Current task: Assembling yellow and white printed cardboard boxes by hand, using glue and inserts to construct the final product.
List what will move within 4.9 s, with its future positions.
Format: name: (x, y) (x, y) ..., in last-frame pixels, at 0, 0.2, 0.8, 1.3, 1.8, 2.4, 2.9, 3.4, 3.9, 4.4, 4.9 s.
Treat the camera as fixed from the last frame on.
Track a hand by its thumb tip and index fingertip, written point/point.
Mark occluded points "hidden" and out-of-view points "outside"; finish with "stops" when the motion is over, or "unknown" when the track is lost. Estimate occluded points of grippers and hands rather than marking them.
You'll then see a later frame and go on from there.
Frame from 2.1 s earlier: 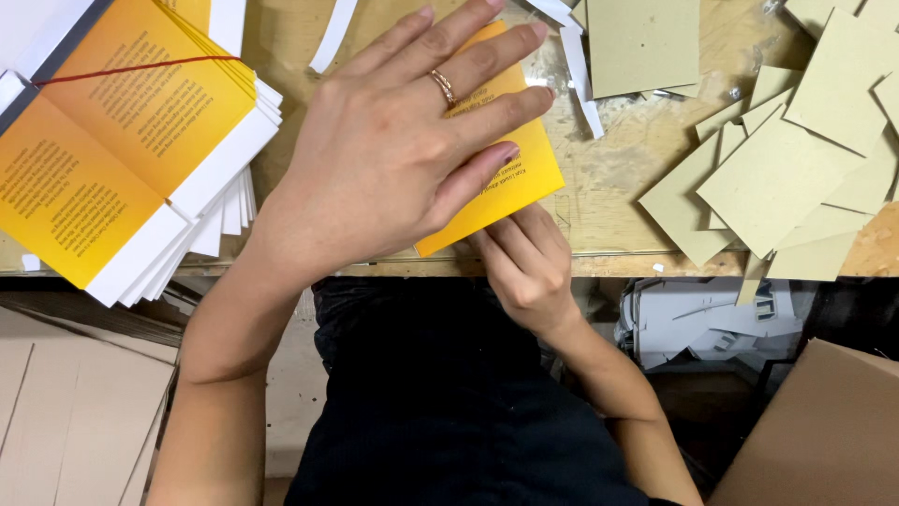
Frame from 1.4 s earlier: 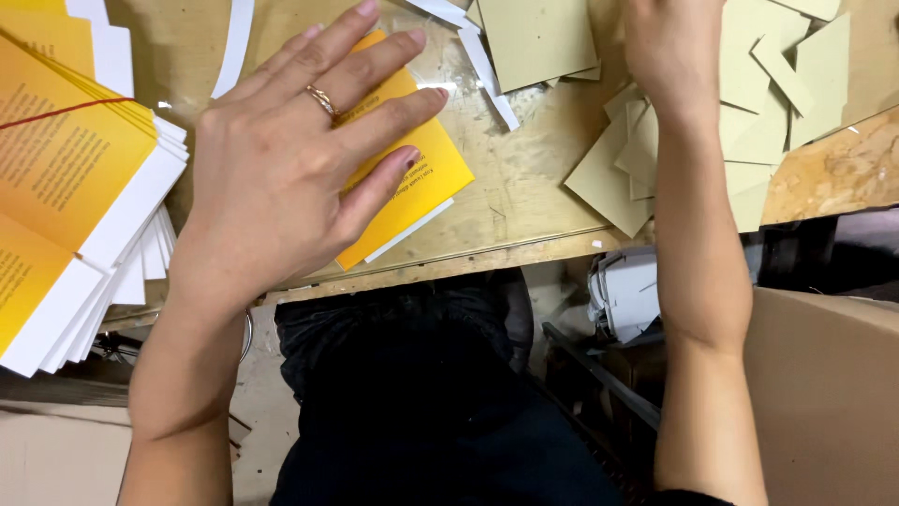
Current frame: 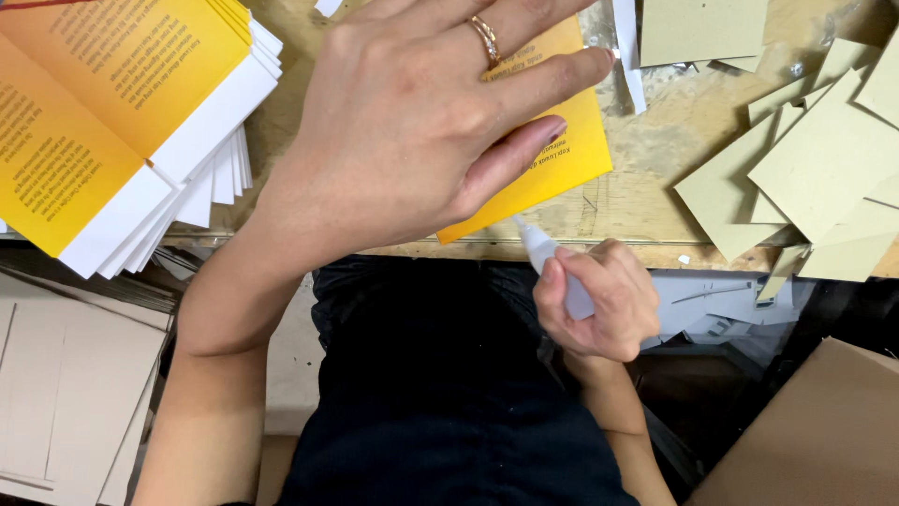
yellow cardboard box: (523, 134) (523, 134) (521, 137) (513, 136) (525, 130) (530, 116) (521, 127) (523, 122) (513, 125) (520, 120) (518, 120)
translucent glue bottle: (559, 273) (596, 257) (509, 286) (669, 257) (847, 25) outside stops
left hand: (560, 109)/(598, 59) (558, 111)/(593, 66) (556, 115)/(592, 65) (551, 109)/(585, 65) (562, 106)/(590, 63) (571, 116)/(598, 62) (570, 106)/(606, 61) (576, 103)/(618, 58) (570, 104)/(610, 60) stops
right hand: (555, 259)/(565, 254) (599, 242)/(612, 238) (509, 281)/(515, 273) (697, 253)/(678, 233) (856, 1)/outside (568, 217)/(575, 208) (443, 274)/(465, 222) (431, 269)/(456, 221) (429, 259)/(441, 202) (443, 259)/(479, 215) (455, 248)/(498, 194)

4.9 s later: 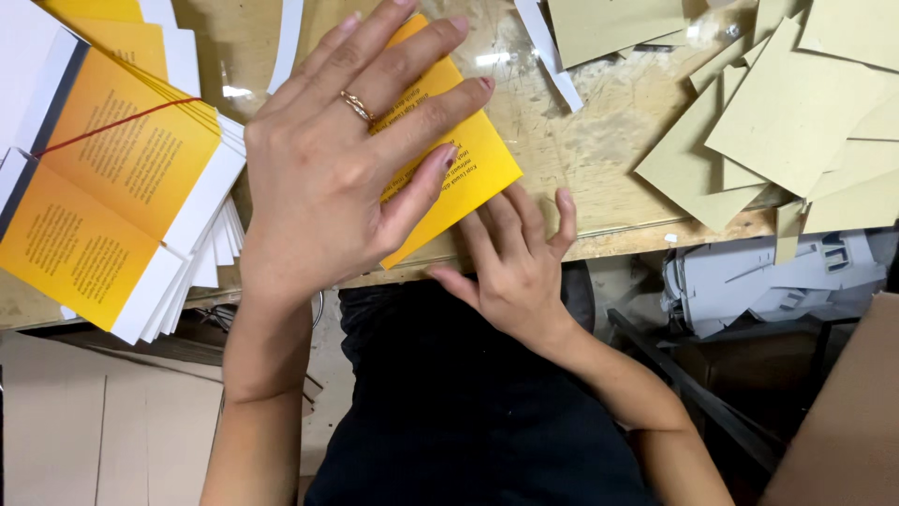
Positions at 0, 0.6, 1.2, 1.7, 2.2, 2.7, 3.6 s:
yellow cardboard box: (421, 148) (424, 151) (398, 149) (392, 113) (404, 138) (380, 106) (369, 115)
left hand: (452, 131)/(481, 86) (452, 127)/(480, 85) (391, 290)/(195, 183) (355, 294)/(308, 237) (370, 218)/(335, 206) (431, 250)/(374, 233) (438, 243)/(380, 194)
right hand: (426, 267)/(462, 209) (396, 278)/(438, 238) (494, 203)/(534, 161) (536, 191)/(541, 181) (469, 228)/(465, 210) (452, 167)/(472, 145) (450, 180)/(448, 173)

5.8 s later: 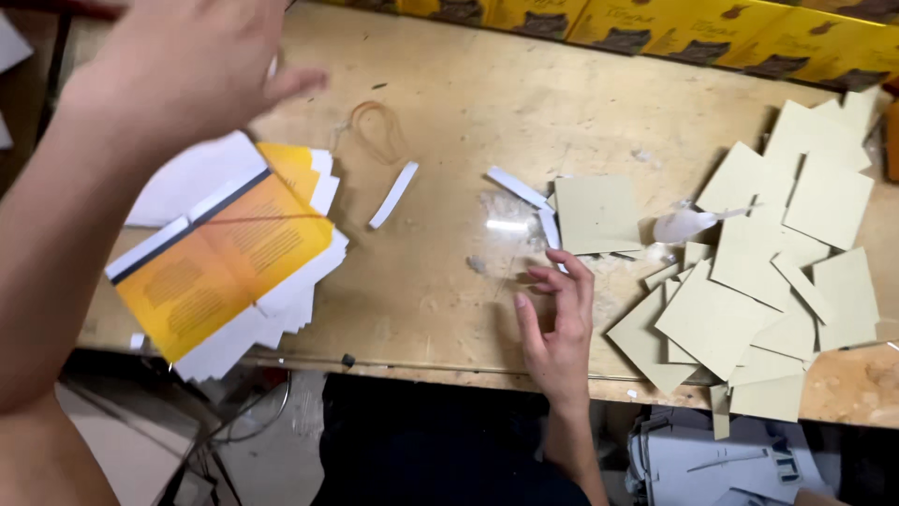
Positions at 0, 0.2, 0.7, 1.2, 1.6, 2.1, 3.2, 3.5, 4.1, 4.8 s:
small stack of flat yellow box blanks: hidden hidden hidden (219, 279) (229, 297) (215, 335) (236, 322) (237, 320) (239, 292) (243, 286)
red rubber band: (260, 218) (260, 218) (260, 218) (233, 249) (249, 216) (243, 200) (213, 225) (204, 224) (184, 201) (149, 202)
left hand: (319, 78)/(257, 22) (275, 274)/(228, 185) (322, 323)/(260, 263) (306, 328)/(281, 289) (280, 338)/(278, 304) (248, 397)/(247, 390) (257, 255)/(196, 250) (242, 245)/(190, 244) (274, 226)/(230, 214) (268, 198)/(223, 196)
right hand: (522, 294)/(530, 269) (517, 292)/(524, 269) (394, 302)/(381, 279) (297, 232)/(309, 243) (316, 156)/(312, 162) (308, 142)/(305, 133) (277, 194)/(282, 184) (277, 190)/(284, 187) (252, 162)/(254, 168) (307, 149)/(333, 144)

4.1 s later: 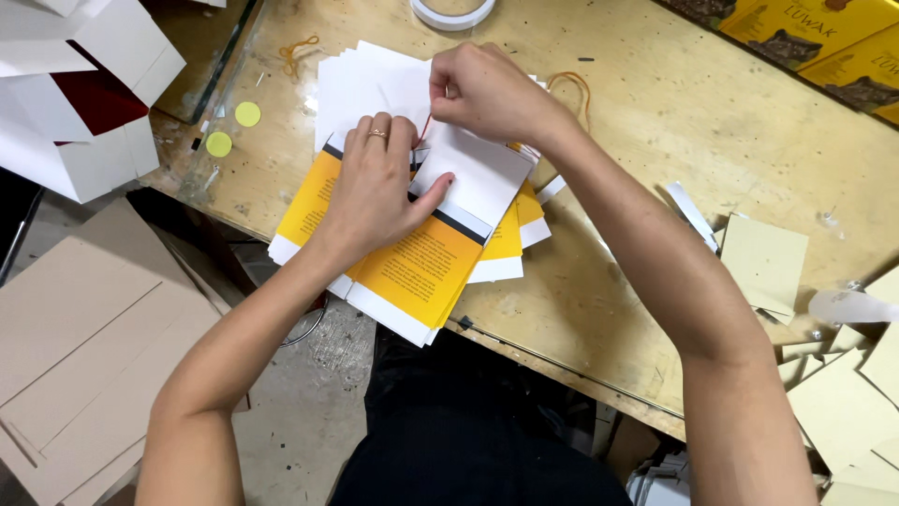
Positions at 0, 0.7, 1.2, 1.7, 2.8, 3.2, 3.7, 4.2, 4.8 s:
large stack of flat yellow box blanks: (428, 155) (428, 155) (428, 155) (428, 155) (428, 155) (428, 155) (436, 95) (382, 82) (514, 179)
small stack of flat yellow box blanks: (393, 225) (398, 220) (413, 214) (640, 279) (630, 253) stops
small stack of flat yellow box blanks: hidden hidden hidden hidden (419, 181) (430, 153) (433, 163) (688, 305) (722, 289)
red rubber band: (426, 126) (491, 129) (491, 129) (491, 129) (491, 129) (491, 129) (479, 107) (421, 86) (603, 240)
left hand: (448, 172)/(412, 147) (452, 143)/(410, 127) (433, 125)/(416, 137) (439, 237)/(399, 170) (345, 209)/(365, 155) (352, 271)/(363, 232) (423, 142)/(397, 115) (325, 119)/(287, 109) (419, 198)/(391, 151)
right hand: (444, 103)/(443, 108) (525, 109)/(548, 112) (442, 290)/(446, 274) (692, 352)/(687, 307) (449, 262)/(433, 160) (484, 156)/(427, 132) (460, 177)/(422, 136) (653, 314)/(668, 301) (649, 299)/(655, 286)

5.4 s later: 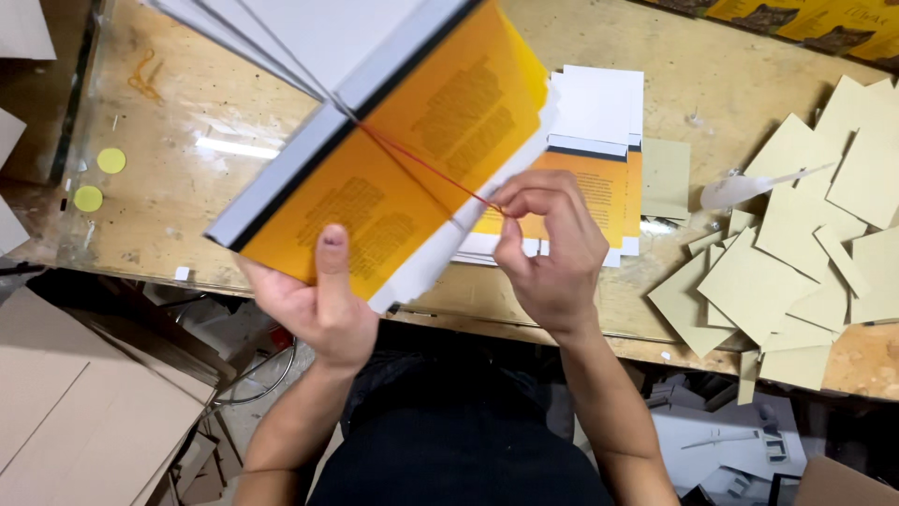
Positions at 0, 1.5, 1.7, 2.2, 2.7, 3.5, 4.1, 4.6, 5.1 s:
large stack of flat yellow box blanks: (386, 155) (457, 304) (449, 307) (415, 235) (496, 187) (516, 215) (519, 174) (516, 162) (498, 193)
small stack of flat yellow box blanks: (562, 183) (562, 183) (562, 183) (562, 183) (609, 175) hidden hidden hidden hidden
red rubber band: (435, 171) (471, 211) (477, 216) (655, 104) hidden hidden hidden (528, 162) (528, 226)
left hand: (333, 211)/(270, 183) (405, 267)/(431, 198) (386, 279)/(425, 227) (343, 222)/(353, 164) (439, 176)/(421, 160) (449, 359)/(448, 366) (409, 294)/(408, 259) (388, 267)/(386, 223) (368, 157)/(372, 148)
right hand: (506, 204)/(506, 214) (466, 126)/(466, 128) (444, 111)/(459, 122) (675, 72)/outside (612, 155)/(636, 160) (578, 196)/(611, 179) (574, 178)/(640, 150) (469, 242)/(482, 160) (450, 310)/(470, 224)

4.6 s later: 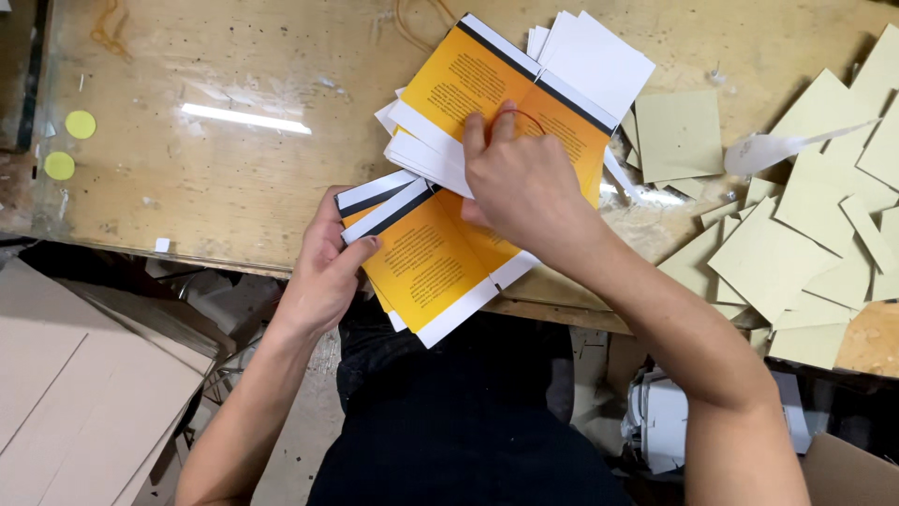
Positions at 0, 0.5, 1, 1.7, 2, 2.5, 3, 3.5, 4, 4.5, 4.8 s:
large stack of flat yellow box blanks: (513, 119) (489, 157) (510, 156) (527, 151) (533, 153) (536, 163) (569, 170) (540, 181) (429, 148) (269, 153) (315, 134)
red rubber band: (523, 118) (513, 198) hidden hidden hidden hidden hidden hidden (568, 160) hidden hidden
tan rubber band: (424, 21) (424, 21) (424, 21) (424, 21) (424, 21) (424, 21) (424, 21) (424, 21) (424, 21) (420, 22) (476, 107)
left hand: (376, 237)/(373, 190) (348, 115)/(356, 106) (389, 143)/(383, 94) (429, 149)/(410, 94) (443, 163)/(417, 105) (446, 162)/(418, 103) (451, 200)/(442, 139) (474, 218)/(442, 92) (352, 200)/(349, 138) (219, 214)/(212, 178) (309, 219)/(223, 115)
right hand: (463, 210)/(477, 119) (440, 283)/(461, 190) (580, 184)/(602, 184) (570, 197)/(606, 167) (565, 206)/(597, 182) (567, 212)/(599, 167) (594, 225)/(651, 175) (579, 227)/(612, 194) (538, 180)/(535, 133) (458, 40)/(465, 54) (493, 102)/(478, 86)

